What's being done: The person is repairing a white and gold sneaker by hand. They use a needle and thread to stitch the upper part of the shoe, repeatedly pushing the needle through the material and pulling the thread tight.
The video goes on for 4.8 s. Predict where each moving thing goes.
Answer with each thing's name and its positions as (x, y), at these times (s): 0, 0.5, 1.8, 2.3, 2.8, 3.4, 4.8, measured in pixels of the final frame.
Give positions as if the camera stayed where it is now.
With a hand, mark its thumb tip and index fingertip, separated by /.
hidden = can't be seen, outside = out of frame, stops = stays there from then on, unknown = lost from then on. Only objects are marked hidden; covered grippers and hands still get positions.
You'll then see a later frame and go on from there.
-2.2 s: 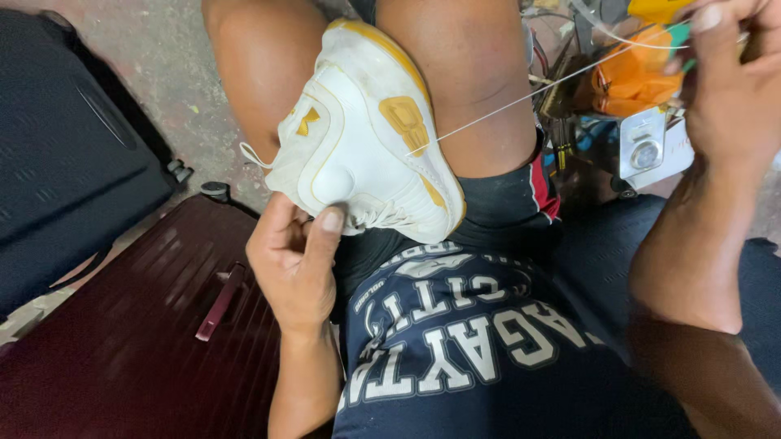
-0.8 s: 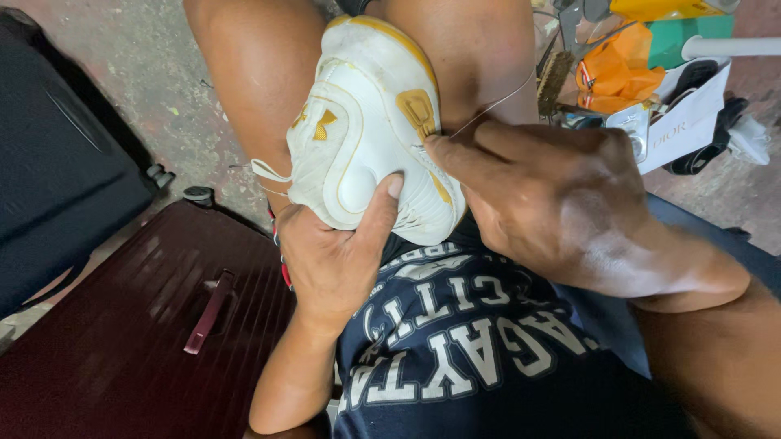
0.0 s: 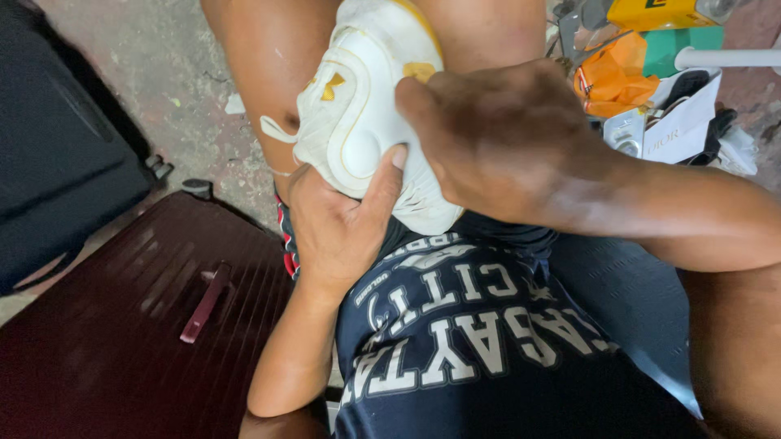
white and gold sneaker: (376, 112) (418, 114) (401, 108) (395, 107) (395, 106) (411, 83) (411, 83)
stitching awl needle: (468, 115) (498, 113) (457, 117) (476, 113) (492, 109) (523, 127) hidden
white thread: (412, 142) (326, 196) (454, 110) (458, 113) (461, 116) (482, 98) (499, 99)
left hand: (400, 163)/(385, 133) (321, 202)/(315, 204) (391, 160)/(394, 143) (391, 160)/(402, 150) (371, 170)/(381, 166) (473, 158)/(475, 126) (442, 133)/(445, 97)
right hand: (437, 133)/(428, 99) (493, 121)/(496, 108) (462, 140)/(484, 115) (438, 139)/(480, 122) (475, 135)/(546, 115) (496, 137)/(562, 134) (485, 165)/(495, 132)

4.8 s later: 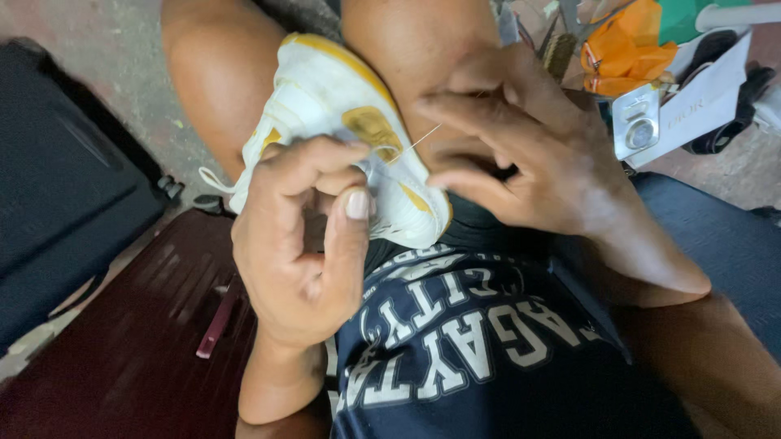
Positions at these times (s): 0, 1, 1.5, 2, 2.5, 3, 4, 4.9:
white and gold sneaker: (342, 124) (342, 124) (342, 124) (321, 150) (314, 164) (327, 152) (342, 149) (299, 157)
stitching awl needle: hidden hidden (485, 175) (439, 143) (373, 138) (412, 138) (436, 145) (369, 182)
white thread: (415, 143) (475, 82) (429, 98) (294, 220) (283, 217) (228, 215) (263, 204) (282, 195)
left hand: (357, 187)/(350, 156) (450, 217)/(336, 112) (277, 241)/(200, 201) (303, 220)/(282, 225) (289, 215)/(272, 226) (160, 232)/(166, 271) (263, 198)/(256, 244) (316, 215)/(296, 243)
right hand: (433, 191)/(437, 158) outside (484, 176)/(447, 107) (398, 180)/(403, 93) (419, 127)/(399, 126) (364, 173)/(370, 103) (412, 164)/(426, 127) (318, 153)/(366, 164)

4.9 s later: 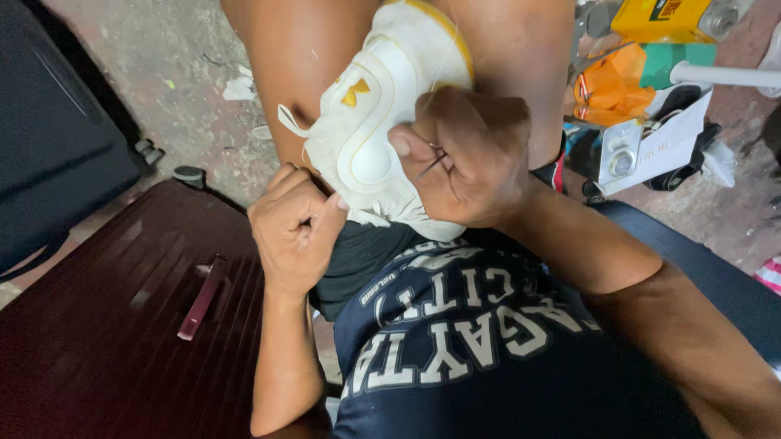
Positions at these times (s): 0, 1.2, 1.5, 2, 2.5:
white and gold sneaker: (386, 119) (405, 119) (404, 118) (404, 121) (390, 128)
stitching awl needle: (436, 160) (450, 131) (448, 130) (451, 130) hidden
white thread: (312, 171) (510, 83) stops
left hand: (348, 195)/(322, 221) (409, 161)/(406, 131) (408, 161)/(403, 135) (421, 169)/(408, 146) (414, 169)/(404, 146)
right hand: (392, 123)/(435, 142) (478, 145)/(462, 121) (481, 147)/(460, 122) (491, 167)/(472, 129) (446, 144)/(462, 135)

